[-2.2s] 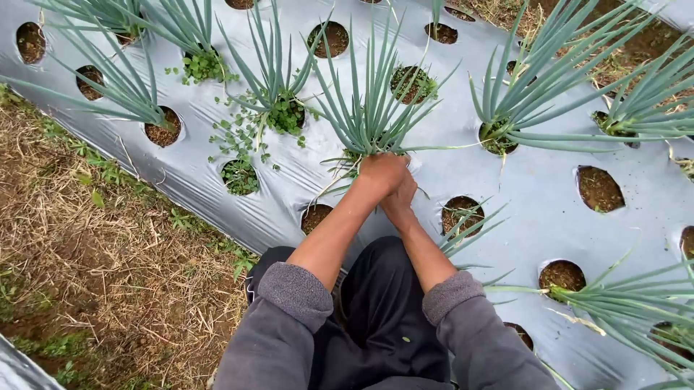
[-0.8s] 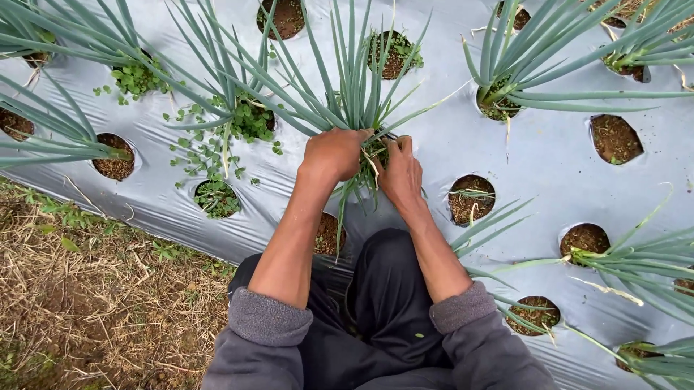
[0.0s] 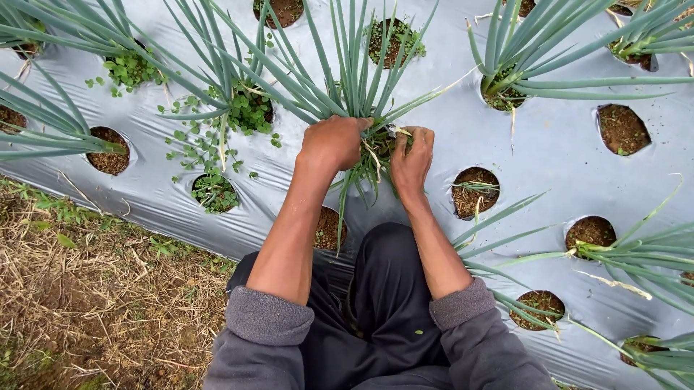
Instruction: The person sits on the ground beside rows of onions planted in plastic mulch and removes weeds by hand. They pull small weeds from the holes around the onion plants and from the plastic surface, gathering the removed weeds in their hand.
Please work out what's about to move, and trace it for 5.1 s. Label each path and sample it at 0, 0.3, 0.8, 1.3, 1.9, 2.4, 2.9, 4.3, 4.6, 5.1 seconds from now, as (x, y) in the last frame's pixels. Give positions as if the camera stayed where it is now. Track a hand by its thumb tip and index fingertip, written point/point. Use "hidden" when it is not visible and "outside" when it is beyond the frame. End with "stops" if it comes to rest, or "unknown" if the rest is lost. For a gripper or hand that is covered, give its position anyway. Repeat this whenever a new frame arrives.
grassy weed clump: (369, 168) (366, 173) (374, 176) (382, 177) (396, 170) (377, 184) (393, 184) (398, 187) (401, 186) (396, 191)
left hand: (346, 148)/(368, 127) (345, 148)/(366, 126) (350, 146)/(370, 128) (350, 149)/(368, 128) (353, 143)/(371, 124) (354, 141)/(374, 126) (365, 144)/(374, 126) (358, 144)/(373, 127) stops
right hand: (403, 138)/(399, 133) (375, 151)/(372, 140) (381, 144)/(379, 143) (379, 148)/(382, 147) (406, 140)/(412, 147) (375, 160)/(386, 154) (365, 150)/(369, 145) (376, 161)/(384, 163) (376, 161)/(386, 162) (375, 163)/(378, 153)

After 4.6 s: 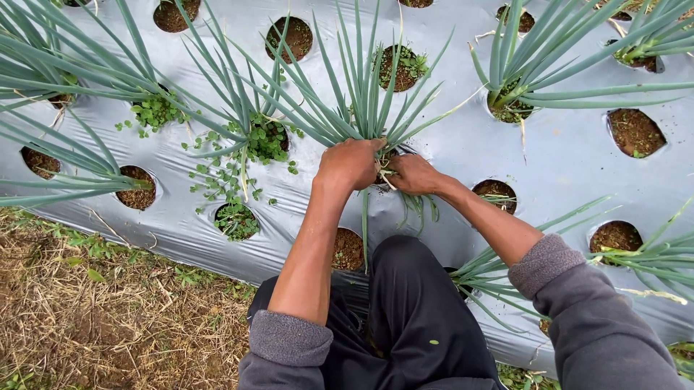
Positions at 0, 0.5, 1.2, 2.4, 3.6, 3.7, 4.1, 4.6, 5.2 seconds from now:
grassy weed clump: (414, 202) (410, 207) (411, 218) (404, 205) (406, 198) (401, 202) (422, 194) (407, 203) (408, 208)
right hand: (388, 179)/(397, 179) (387, 181)/(389, 171) (385, 185)/(380, 175) (383, 179)/(393, 181) (411, 175)/(417, 179) (396, 175)/(408, 174) (384, 171)/(393, 168) (384, 175)/(395, 184) (388, 179)/(400, 184)

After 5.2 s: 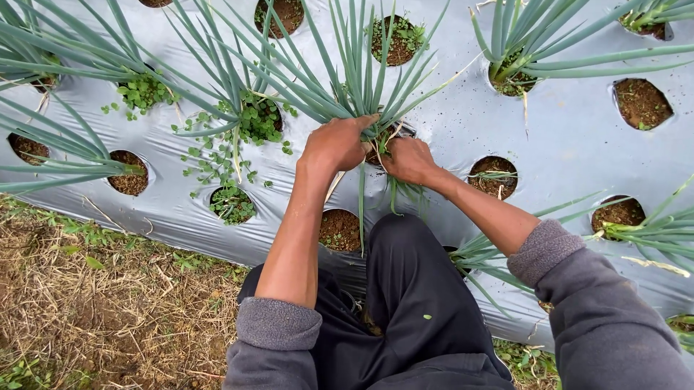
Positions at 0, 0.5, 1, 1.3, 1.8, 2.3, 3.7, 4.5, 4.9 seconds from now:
grassy weed clump: (404, 188) (400, 182) (354, 213) (295, 275) (343, 299) stops
left hand: (369, 145)/(376, 120) (371, 149)/(377, 124) (377, 158)/(384, 141) (350, 173)/(356, 168) (357, 170)/(363, 165) (381, 140)/(388, 126) (342, 166)/(345, 161) (369, 144)/(366, 144) (367, 151)/(371, 151)
right hand: (383, 158)/(396, 164) (394, 160)/(409, 171) (351, 218)/(362, 217) (296, 285)/(307, 277) (410, 160)/(416, 151) (414, 143)/(407, 137) (382, 143)/(376, 150) (378, 161)/(370, 158) (381, 160)/(378, 143)

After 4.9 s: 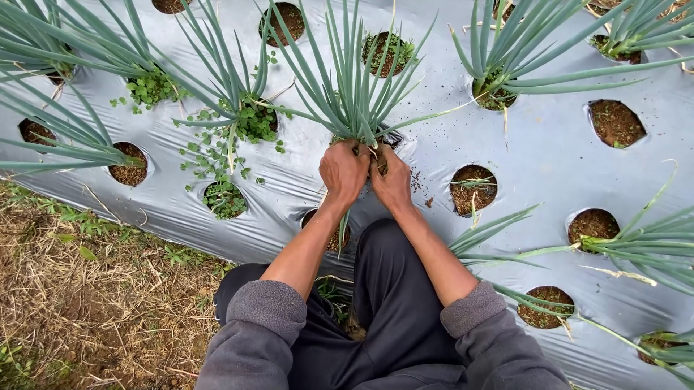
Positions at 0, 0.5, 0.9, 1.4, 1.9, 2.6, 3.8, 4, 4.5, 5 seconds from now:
small leafy weed sprigs: hidden hidden (341, 145) (341, 145) (340, 151) hidden (310, 99) (310, 99) hidden hidden
left hand: (361, 151)/(364, 152) (353, 150)/(358, 152) (363, 156)/(363, 146) (365, 147)/(363, 138) (356, 163)/(358, 157) (312, 136)/(309, 147) (336, 144)/(339, 148) (336, 138)/(338, 144) (330, 136)/(328, 147) (341, 150)/(343, 148)
right hand: (374, 162)/(372, 147) (364, 152)/(381, 136) (375, 147)/(385, 134) (377, 147)/(386, 135) (376, 147)/(384, 136) (344, 151)/(375, 131) (351, 135)/(379, 125) stops

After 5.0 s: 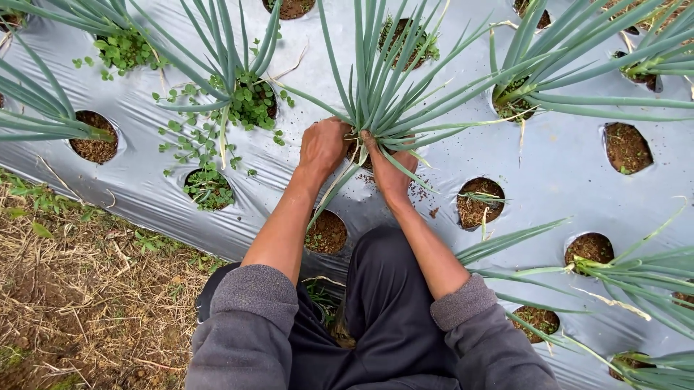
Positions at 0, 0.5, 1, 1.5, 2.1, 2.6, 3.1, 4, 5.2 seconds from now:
left hand: (344, 146)/(346, 143) (354, 133)/(356, 129) (327, 111)/(330, 114) (344, 146)/(343, 150) (335, 125)/(340, 122) (349, 133)/(357, 132) (349, 126)/(350, 130) (290, 178)/(278, 187) (341, 146)/(343, 145)
right hand: (364, 134)/(394, 125) (369, 135)/(399, 124) (368, 136)/(398, 125) (369, 139)/(394, 131) (368, 135)/(394, 128) (371, 136)/(396, 124) (369, 137)/(394, 125) (356, 182)/(372, 174) (359, 161)/(361, 158)

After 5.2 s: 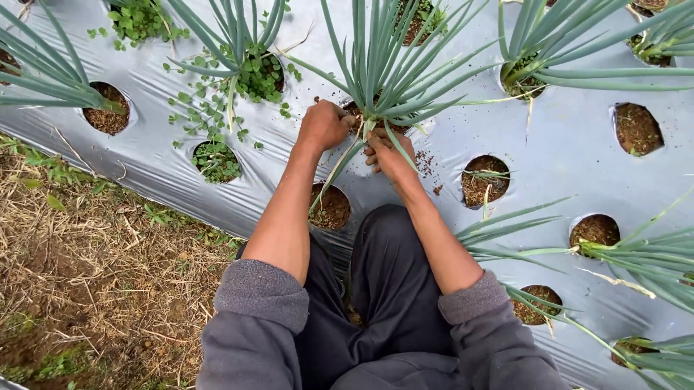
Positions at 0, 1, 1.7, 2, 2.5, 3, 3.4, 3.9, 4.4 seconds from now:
drooping onion leaf with a pale base: (339, 168) (297, 188) hidden hidden hidden hidden hidden hidden hidden
tuft of tiny green weeds: hidden hidden (512, 91) (512, 91) (512, 91) (518, 90) (557, 63) (531, 86) (580, 72)
left hand: (349, 121)/(351, 121) (310, 166)/(312, 168) (447, 177)/(452, 168) (503, 126)/(510, 119) (524, 96)/(539, 88) (519, 91)/(538, 76) (521, 90)/(540, 75) (517, 89)/(542, 69) (518, 90)/(543, 69)
right hand: (366, 137)/(369, 135) (380, 135)/(375, 132) (586, 328)/(529, 280) (562, 115)/(561, 114) (551, 90)/(553, 85) (513, 91)/(520, 71) (560, 66)/(557, 63) (541, 81)/(540, 77) (573, 71)/(579, 71)

